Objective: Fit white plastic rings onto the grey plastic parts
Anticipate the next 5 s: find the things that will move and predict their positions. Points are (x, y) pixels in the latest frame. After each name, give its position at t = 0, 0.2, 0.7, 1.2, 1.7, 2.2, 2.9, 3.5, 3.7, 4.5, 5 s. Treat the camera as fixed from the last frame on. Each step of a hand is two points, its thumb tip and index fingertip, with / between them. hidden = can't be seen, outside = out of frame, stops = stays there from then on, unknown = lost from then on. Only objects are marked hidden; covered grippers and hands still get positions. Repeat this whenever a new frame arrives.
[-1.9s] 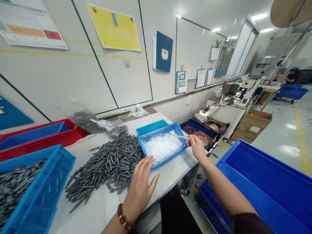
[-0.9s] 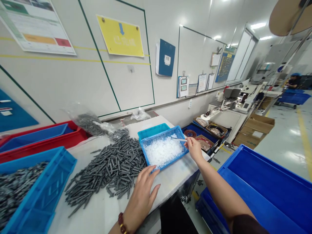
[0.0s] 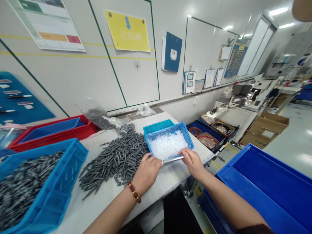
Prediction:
metal ring-fitting rod: (174, 159) (168, 168) (171, 140) (168, 137) (171, 136) (172, 137) (173, 139) (168, 160) (165, 167) (173, 137) (175, 136)
left hand: (163, 163)/(161, 166) (166, 172)/(166, 174) (154, 170)/(155, 158) (149, 173)/(152, 163) (149, 176)/(153, 166) (150, 176)/(154, 167) (150, 158)/(152, 151) (161, 164)/(159, 168) (163, 169)/(164, 175) (150, 172)/(152, 162) (150, 174)/(152, 165)
right hand: (183, 150)/(178, 155) (171, 165)/(166, 163) (180, 137)/(177, 142) (176, 132)/(175, 137) (179, 129)/(178, 135) (179, 131)/(178, 137) (181, 132)/(180, 138) (174, 152)/(171, 158) (164, 167)/(161, 167) (180, 131)/(181, 138) (183, 129)/(182, 136)

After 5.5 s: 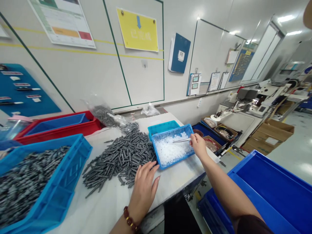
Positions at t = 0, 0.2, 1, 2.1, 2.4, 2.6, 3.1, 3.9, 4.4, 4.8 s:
metal ring-fitting rod: (183, 140) (178, 141) (180, 145) (174, 167) (182, 147) (180, 149) (179, 148) (180, 145) (177, 143) (179, 141)
left hand: (156, 176)/(160, 167) (157, 176)/(160, 166) (165, 149)/(165, 148) (163, 173)/(163, 165) (152, 178)/(155, 167) (153, 179)/(158, 170) (154, 180)/(158, 171) (153, 181)/(158, 173) (152, 181)/(157, 173) (153, 169)/(156, 161)
right hand: (190, 134)/(190, 140) (185, 134)/(186, 140) (190, 138)/(189, 144) (175, 163)/(174, 165) (189, 146)/(188, 149) (186, 147)/(186, 151) (184, 146)/(183, 150) (185, 145)/(184, 148) (181, 144)/(180, 145) (186, 139)/(186, 145)

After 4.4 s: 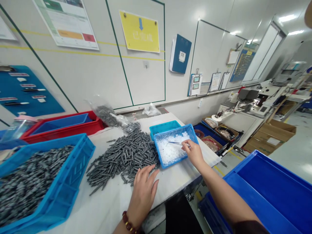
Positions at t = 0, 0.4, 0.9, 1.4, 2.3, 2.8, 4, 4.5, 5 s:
metal ring-fitting rod: (179, 143) (180, 141) (179, 151) (173, 170) (192, 149) (190, 149) (193, 151) (191, 152) (184, 145)
left hand: (154, 179)/(159, 172) (155, 167)/(158, 160) (166, 154)/(163, 157) (171, 172)/(169, 170) (158, 177)/(160, 167) (158, 178)/(161, 169) (159, 180)/(162, 172) (159, 181)/(162, 173) (159, 175)/(162, 166)
right hand: (182, 143)/(182, 145) (187, 138)/(187, 144) (189, 146)/(188, 151) (175, 166)/(175, 171) (201, 144)/(202, 152) (198, 144)/(200, 150) (201, 146)/(201, 152) (197, 149)/(197, 154) (192, 142)/(191, 147)

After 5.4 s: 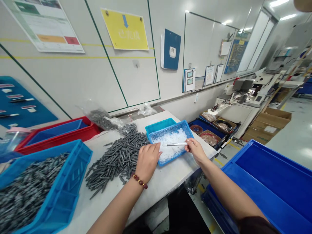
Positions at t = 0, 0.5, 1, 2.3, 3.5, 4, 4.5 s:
metal ring-fitting rod: (178, 144) (178, 164) (188, 141) (193, 145) (182, 149) (179, 161) (201, 144)
left hand: (160, 151)/(160, 147) (171, 167)/(169, 170) (159, 171)/(159, 160) (161, 175)/(162, 165) (167, 152)/(165, 153) (173, 164)/(171, 163) (168, 167)/(167, 155)
right hand: (186, 139)/(186, 144) (181, 157)/(184, 163) (196, 136)/(197, 143) (200, 140)/(200, 146) (191, 142)/(191, 148) (185, 153)/(185, 160) (208, 139)/(208, 146)

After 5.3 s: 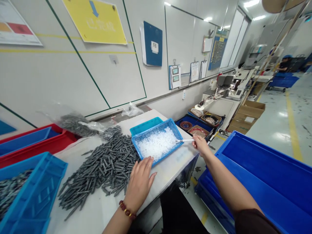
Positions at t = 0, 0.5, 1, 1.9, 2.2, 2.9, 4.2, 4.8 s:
metal ring-fitting rod: (187, 140) (183, 142) (170, 148) (120, 187) (116, 187) (115, 175) (120, 179) (120, 181)
left hand: (154, 172)/(154, 159) (155, 171)/(155, 159) (155, 154)/(154, 154) (114, 209)/(118, 205) (109, 204)/(116, 194) (112, 185)/(116, 183) (95, 194)/(101, 192) (101, 193)/(107, 191)
right hand: (192, 134)/(193, 140) (187, 135)/(189, 140) (177, 139)/(179, 145) (121, 173)/(126, 172) (114, 172)/(119, 174) (113, 177)/(114, 180) (108, 188)/(116, 184) (108, 191)/(116, 186)

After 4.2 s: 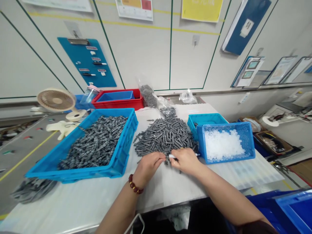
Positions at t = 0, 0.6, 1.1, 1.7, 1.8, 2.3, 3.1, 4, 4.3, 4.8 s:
grey plastic part: hidden hidden hidden hidden hidden (155, 156) (159, 156) (163, 158) stops
left hand: (164, 158)/(166, 159) (166, 160)/(168, 160) (167, 159)/(169, 158) (166, 159)/(169, 159) (166, 159)/(169, 158) (158, 159)/(163, 155) (162, 156)/(163, 156) (165, 159)/(169, 158) stops

